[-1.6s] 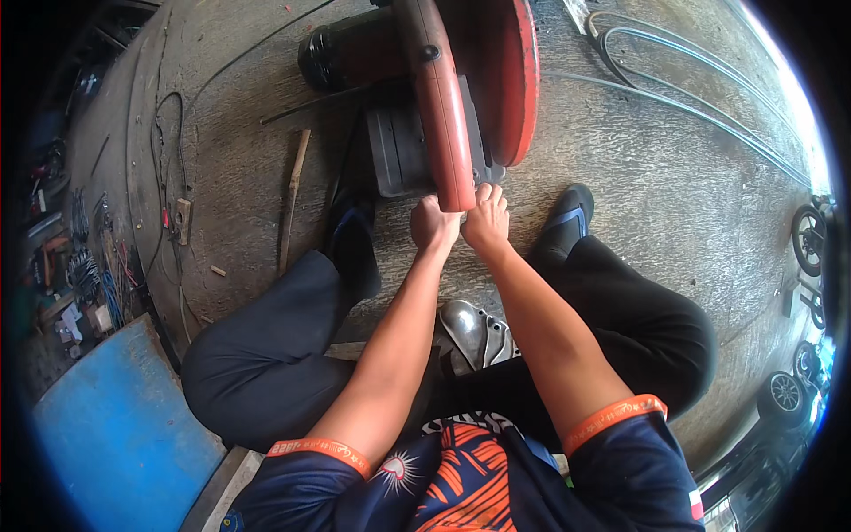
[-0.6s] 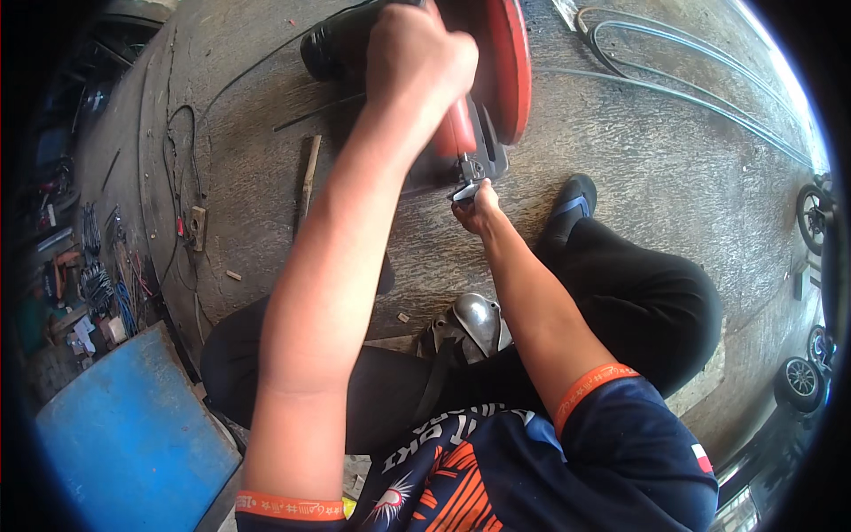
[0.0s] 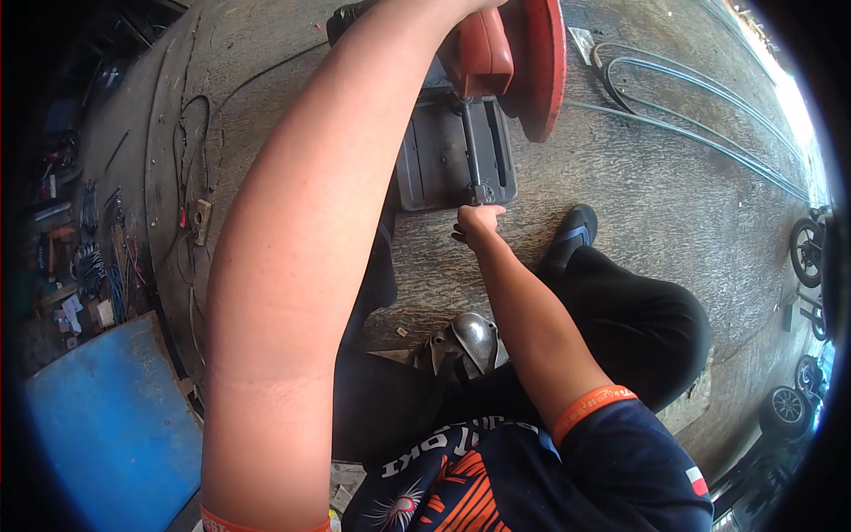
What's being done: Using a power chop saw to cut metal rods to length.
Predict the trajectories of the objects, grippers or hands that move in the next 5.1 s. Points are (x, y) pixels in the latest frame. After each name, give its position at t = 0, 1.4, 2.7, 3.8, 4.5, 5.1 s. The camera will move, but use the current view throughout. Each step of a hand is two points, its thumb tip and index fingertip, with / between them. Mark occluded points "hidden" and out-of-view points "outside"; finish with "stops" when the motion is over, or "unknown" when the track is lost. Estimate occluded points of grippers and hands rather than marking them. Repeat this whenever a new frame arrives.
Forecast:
red chop saw: (485, 47) (496, 41) (484, 34) (472, 54) (471, 66) (472, 72)
metal vise crank handle: (472, 221) (476, 221) (488, 215) stops
left hand: outside outside outside (500, 56)/(479, 66) (500, 101)/(482, 114) (499, 138)/(483, 119)
right hand: (461, 211)/(505, 208) (492, 192)/(460, 208) (565, 170)/(593, 181) (524, 35)/(551, 18) (518, 58)/(542, 34) (521, 75)/(551, 45)

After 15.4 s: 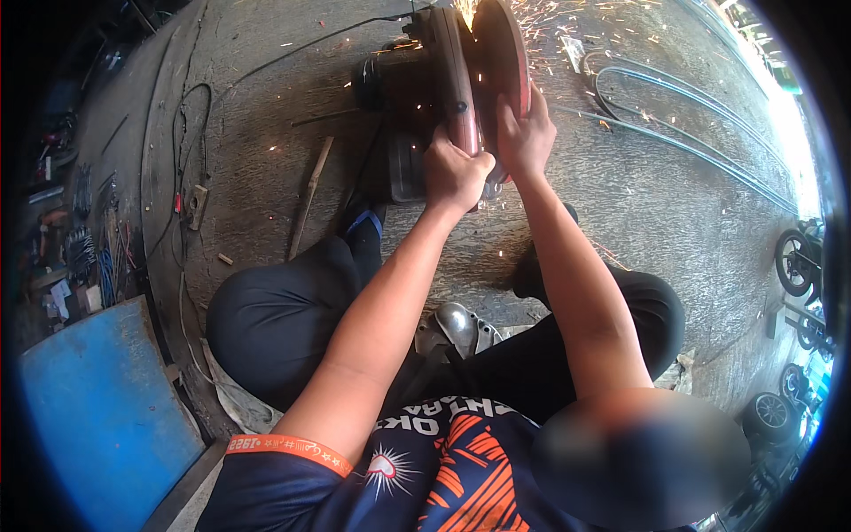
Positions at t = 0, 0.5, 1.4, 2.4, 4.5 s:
red chop saw: (464, 93) (465, 95) (465, 96) (475, 55) (470, 57)
left hand: (486, 153)/(466, 128) (485, 155)/(467, 129) (486, 158)/(466, 128) (499, 18)/(490, 27) (498, 21)/(490, 34)
right hand: (504, 99)/(524, 83) (504, 101)/(524, 86) (505, 105)/(524, 89) (464, 210)/(455, 209) (399, 274)/(398, 270)

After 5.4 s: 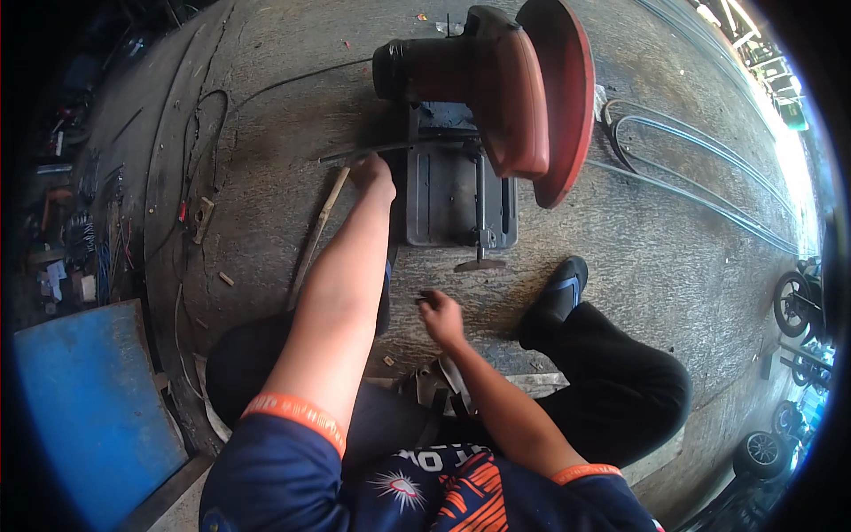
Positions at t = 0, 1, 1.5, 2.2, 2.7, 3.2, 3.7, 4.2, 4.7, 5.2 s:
red chop saw: (505, 100) (505, 100) (505, 100) (505, 100) (505, 100) (505, 100) (505, 100) (534, 97) (523, 95) (508, 87)
short steel rod: (379, 149) (203, 132) hidden (658, 21) (714, 92) (618, 8) (719, 150) (567, 228) (547, 224) (553, 214)
left hand: (366, 151)/(368, 154) (171, 116)/(174, 122) (167, 10)/(198, 3) outside outside outside (664, 136)/(655, 116) (513, 70)/(494, 67) (507, 63)/(481, 49) (495, 28)/(463, 15)
right hand: (421, 304)/(422, 294) (390, 275)/(386, 261) (461, 141)/(454, 67) (695, 123)/(676, 102) (707, 124)/(666, 86) (690, 123)/(664, 116) (663, 171)/(668, 128) (571, 232)/(559, 240) (552, 225)/(538, 236) (551, 219)/(552, 207)

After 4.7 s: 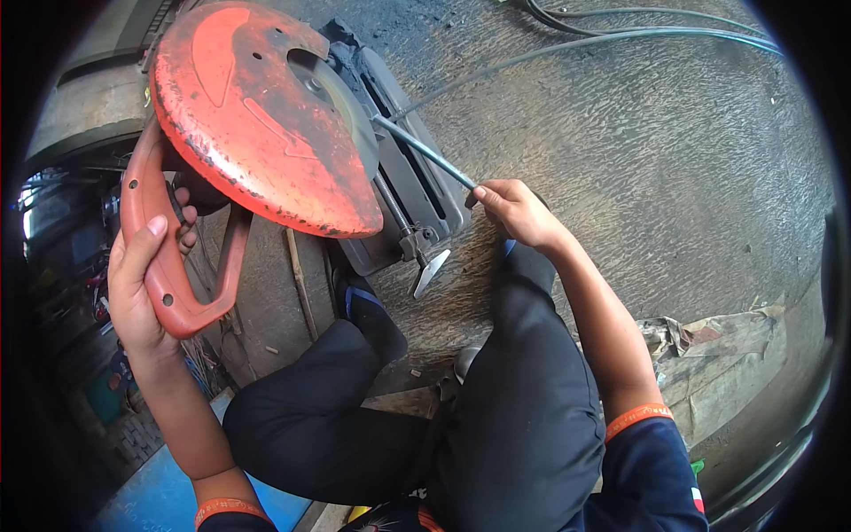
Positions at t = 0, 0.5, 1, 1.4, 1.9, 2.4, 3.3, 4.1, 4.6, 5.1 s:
red chop saw: (253, 140) (244, 142) (240, 149) stops
short steel rod: (476, 189) (470, 176) (459, 185) (456, 188) (457, 190) (473, 180) (480, 188) (471, 176) (461, 186) (462, 189)
left hand: (154, 218)/(167, 184) (127, 206)/(141, 173) (125, 206)/(140, 175) (125, 202)/(139, 174) (124, 202)/(142, 168) (125, 206)/(141, 176) (125, 202)/(141, 172) (127, 206)/(146, 178) (126, 203)/(140, 173) (126, 202)/(140, 174)
right hand: (476, 192)/(472, 211) (468, 187)/(466, 167) (457, 190)/(450, 174) (451, 197)/(447, 182) (451, 198)/(448, 181) (462, 185)/(455, 162) (472, 189)/(455, 165) (467, 177)/(469, 181) (453, 187)/(466, 201) (453, 194)/(468, 203)

